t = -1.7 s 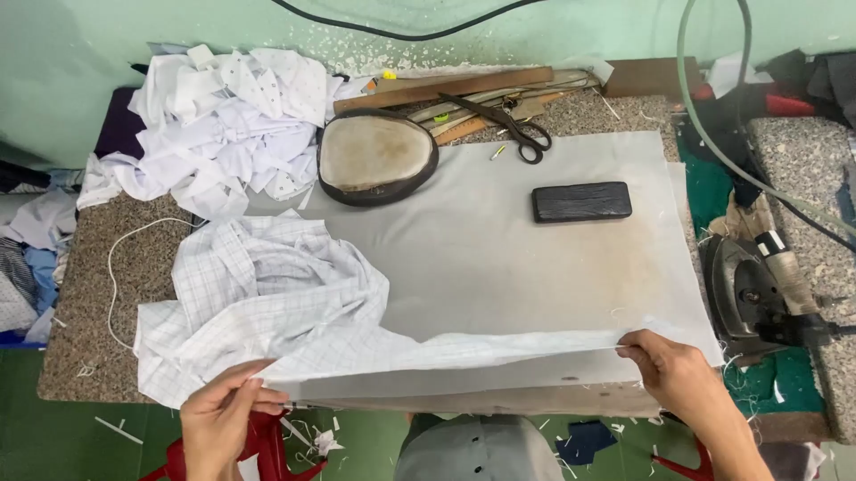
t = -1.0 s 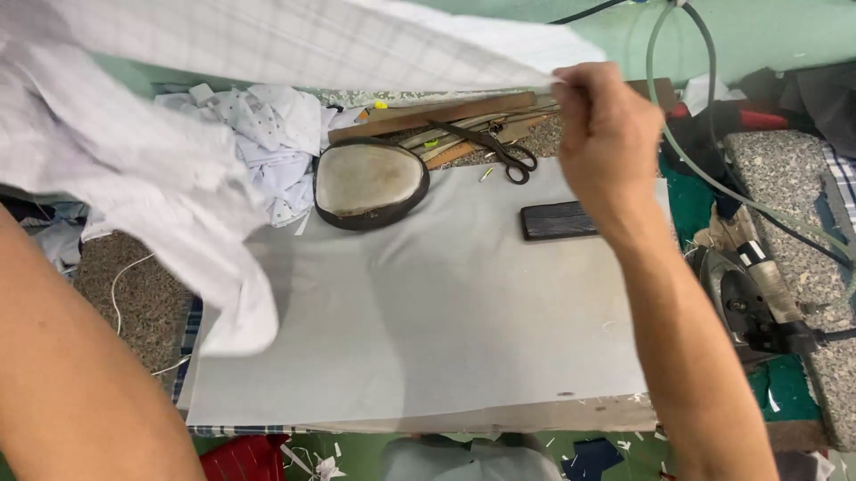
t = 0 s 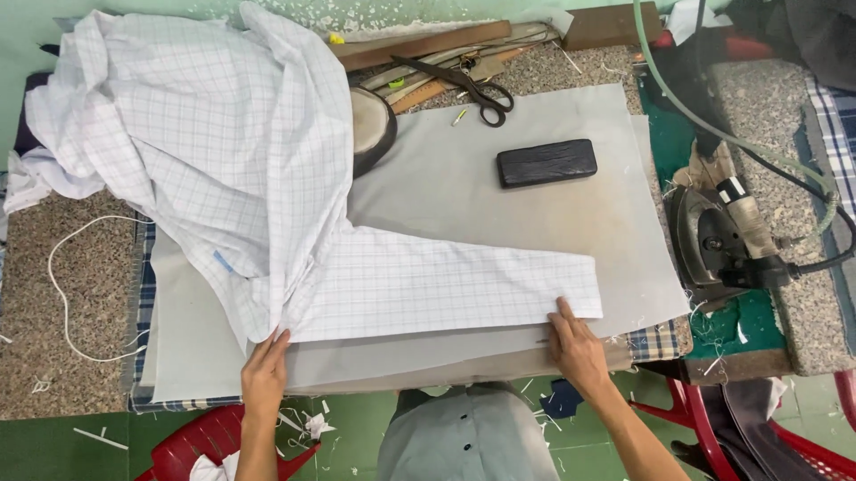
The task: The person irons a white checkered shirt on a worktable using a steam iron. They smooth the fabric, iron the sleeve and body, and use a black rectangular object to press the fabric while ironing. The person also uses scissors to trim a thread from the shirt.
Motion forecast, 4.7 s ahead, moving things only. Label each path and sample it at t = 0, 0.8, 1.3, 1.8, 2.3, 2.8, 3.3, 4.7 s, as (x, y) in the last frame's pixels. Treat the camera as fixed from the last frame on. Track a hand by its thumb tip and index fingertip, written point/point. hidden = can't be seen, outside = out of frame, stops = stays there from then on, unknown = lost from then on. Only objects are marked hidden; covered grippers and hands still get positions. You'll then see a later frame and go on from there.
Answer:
white checkered shirt: (267, 200) (251, 217) (261, 220) (250, 221) (241, 210) (272, 190) (292, 201) (310, 239)
steam iron: (720, 240) (720, 240) (720, 240) (720, 240) (720, 240) (720, 230) (712, 240) (621, 189)
left hand: (283, 349)/(287, 333) (424, 311)/(414, 280) (243, 319)/(223, 324) (371, 274)/(368, 251) (309, 268)/(292, 246) (403, 277)/(384, 258) (507, 340)/(503, 305) (577, 327)/(552, 293)
right hand: (552, 331)/(552, 317) (445, 316)/(440, 296) (481, 296)/(481, 271) (481, 298)/(483, 268) (475, 299)/(478, 268) (694, 227)/(732, 195) (709, 229)/(730, 225) (577, 292)/(566, 282)

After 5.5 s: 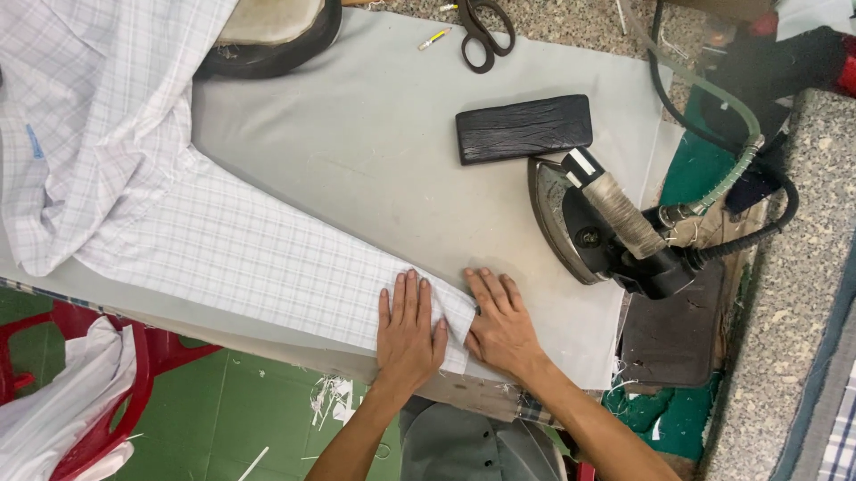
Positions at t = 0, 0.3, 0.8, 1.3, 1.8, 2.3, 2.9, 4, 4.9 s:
white checkered shirt: (144, 167) (150, 171) (156, 164) (163, 170) (160, 180) (164, 188) (160, 184) (151, 186) (142, 177)
steam iron: (602, 224) (602, 224) (602, 224) (602, 224) (578, 255) (567, 322) (550, 313) (538, 307) (522, 284)
left hand: (442, 321)/(426, 281) (444, 321)/(427, 282) (481, 330)/(461, 281) (486, 334)/(472, 286) (489, 343)/(475, 291) (492, 342)/(473, 289) (468, 326)/(464, 286) (465, 323)/(446, 281) (449, 314)/(429, 275)
right hand: (454, 323)/(457, 298) (455, 310)/(461, 280) (469, 312)/(468, 287) (527, 289)/(531, 268) (563, 243)/(589, 212) (549, 328)/(574, 303) (533, 330)/(545, 300) (529, 328)/(536, 295) (515, 303)/(520, 270)

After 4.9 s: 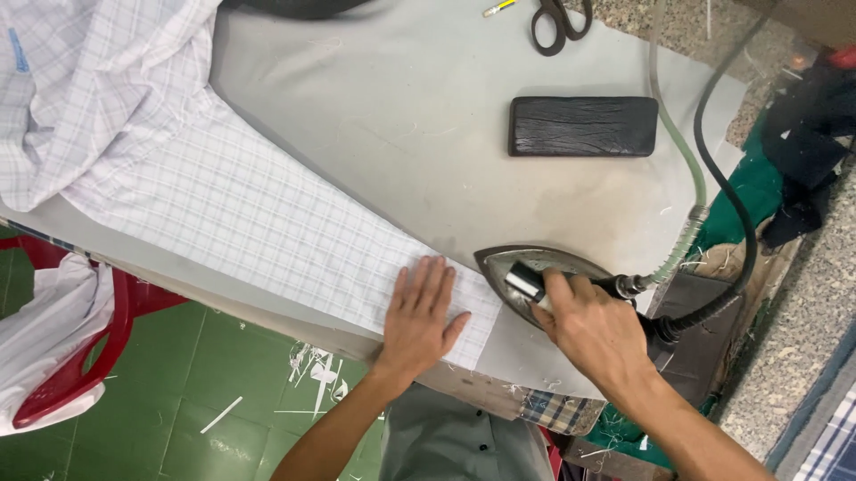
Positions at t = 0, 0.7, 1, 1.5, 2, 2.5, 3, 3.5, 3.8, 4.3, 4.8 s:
white checkered shirt: (160, 120) (170, 126) (161, 121) (167, 119) (161, 116) (148, 118) (144, 115) (137, 115) (127, 110) (136, 107) (138, 108)
steam iron: (551, 290) (582, 309) (553, 307) (555, 307) (535, 295) (530, 292) (501, 277) (496, 283) (498, 280) (514, 286) (529, 294)
left hand: (473, 312)/(458, 269) (473, 324)/(458, 283) (472, 317)/(461, 281) (477, 319)/(464, 272) (451, 300)/(441, 259) (440, 298)/(429, 255) (402, 266)/(397, 228) (350, 268)/(336, 244) (409, 292)/(398, 264) (431, 294)/(423, 254) (432, 293)/(424, 252)
right hand: (544, 310)/(556, 278) (569, 319)/(591, 288) (547, 331)/(553, 297) (547, 335)/(558, 304) (520, 321)/(534, 289) (514, 317)/(529, 285) (489, 301)/(491, 264) (519, 347)/(524, 306) (568, 351)/(534, 305) (499, 308)/(509, 271) (517, 320)/(523, 282)

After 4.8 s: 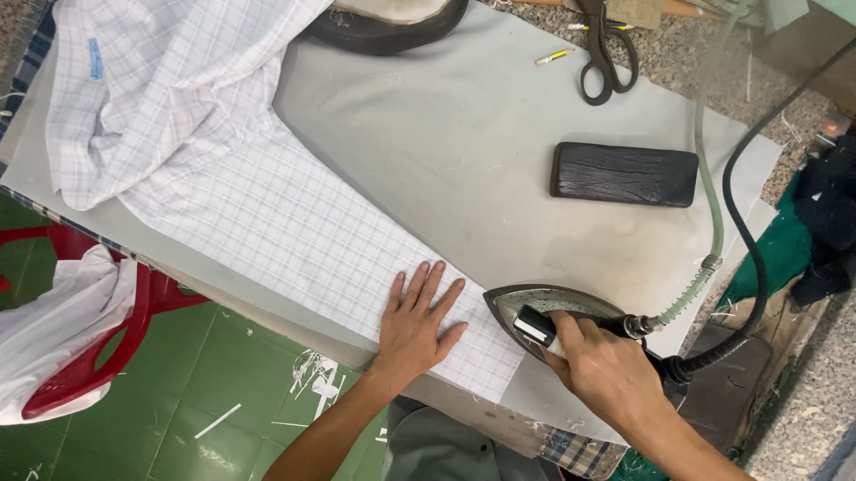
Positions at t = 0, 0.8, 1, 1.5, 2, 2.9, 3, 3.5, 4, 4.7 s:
white checkered shirt: (221, 127) (211, 126) (210, 125) (206, 115) (203, 108) (213, 116) (212, 114) (216, 114) (213, 111) (205, 111)
steam iron: (562, 329) (527, 308) (528, 308) (508, 293) (489, 280) (498, 287) (513, 296) (536, 315) (505, 290) (493, 281)
left hand: (468, 320)/(462, 279) (442, 299)/(434, 260) (441, 298)/(434, 259) (426, 285)/(424, 249) (386, 255)/(382, 219) (433, 299)/(423, 260) (445, 301)/(437, 258) (447, 302)/(441, 259) (417, 278)/(413, 241) (415, 277)/(411, 240)
right hand: (548, 353)/(557, 316) (567, 377)/(553, 331) (573, 362)/(552, 321) (465, 300)/(504, 280) (451, 288)/(486, 270) (476, 305)/(490, 268) (497, 315)/(508, 284) (510, 336)/(534, 297) (478, 305)/(503, 280) (472, 296)/(498, 271)

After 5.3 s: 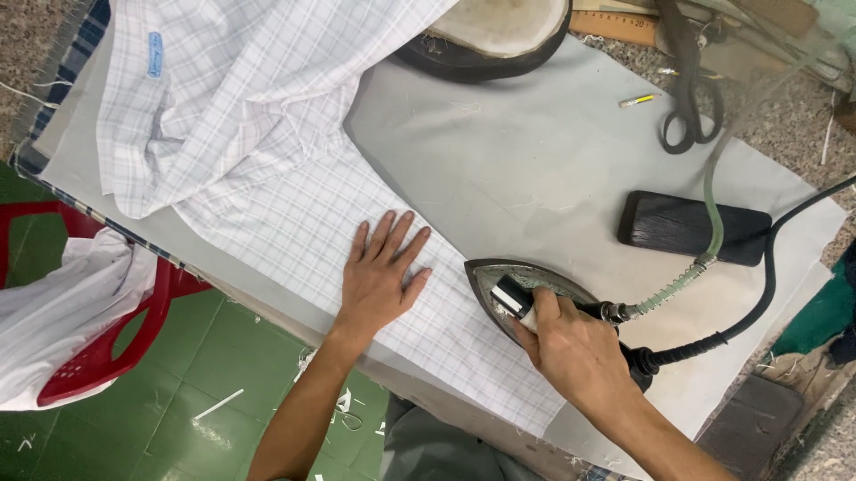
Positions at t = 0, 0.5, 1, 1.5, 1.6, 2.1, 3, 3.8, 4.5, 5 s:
white checkered shirt: (284, 134) (284, 132) (283, 133) (279, 134) (279, 131) (279, 125) (281, 126) (277, 120) stops
steam iron: (538, 310) (541, 311) (541, 312) (511, 287) (508, 290) (514, 288) (529, 302) (508, 283) (491, 268) (486, 263)
left hand: (430, 265)/(426, 230) (459, 299)/(457, 260) (460, 298)/(458, 260) (376, 223)/(369, 188) (357, 211)/(339, 177) (432, 278)/(421, 243) (445, 283)/(441, 239) (419, 256)/(413, 215) (414, 256)/(411, 218) (386, 224)/(383, 185)
right hand: (510, 322)/(542, 300) (509, 324)/(541, 296) (517, 325)/(545, 302) (481, 299)/(510, 269) (486, 315)/(507, 276) (501, 327)/(516, 275) (502, 313)/(531, 283) (485, 294)/(514, 271) (468, 279)/(496, 259) (463, 273)/(488, 242)

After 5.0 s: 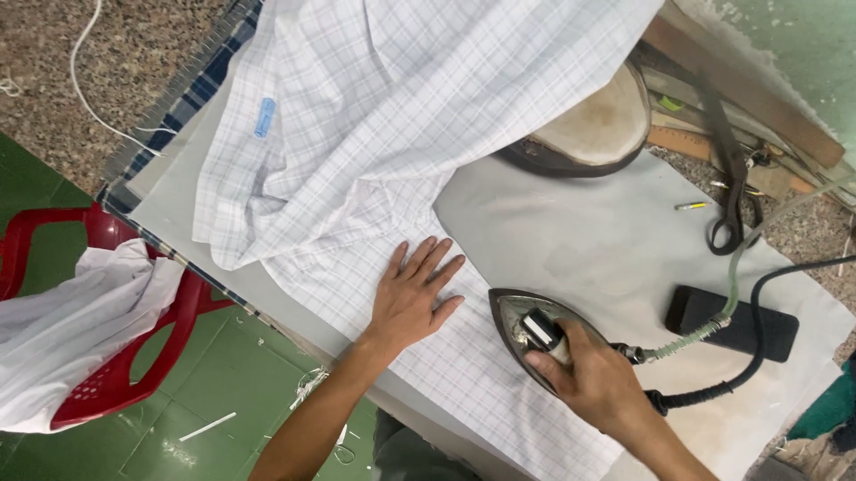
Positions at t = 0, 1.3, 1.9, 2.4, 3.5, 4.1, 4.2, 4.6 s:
white checkered shirt: (381, 194) (360, 172) (370, 186) (368, 187) (353, 189) stops
steam iron: (555, 343) (562, 359) (563, 367) (574, 374) (609, 421) (589, 391) (589, 389) (585, 385)
left hand: (462, 295)/(461, 258) (456, 299)/(459, 258) (238, 356)/(235, 336) (509, 357)/(511, 313) (499, 336)/(495, 296) (488, 338)/(485, 302) stops
right hand: (535, 351)/(555, 321) (535, 347)/(540, 312) (592, 415)/(589, 370) (541, 374)/(565, 364) (580, 432)/(611, 411) (618, 457)/(617, 425) (621, 449)/(612, 425) (560, 399)/(581, 361)

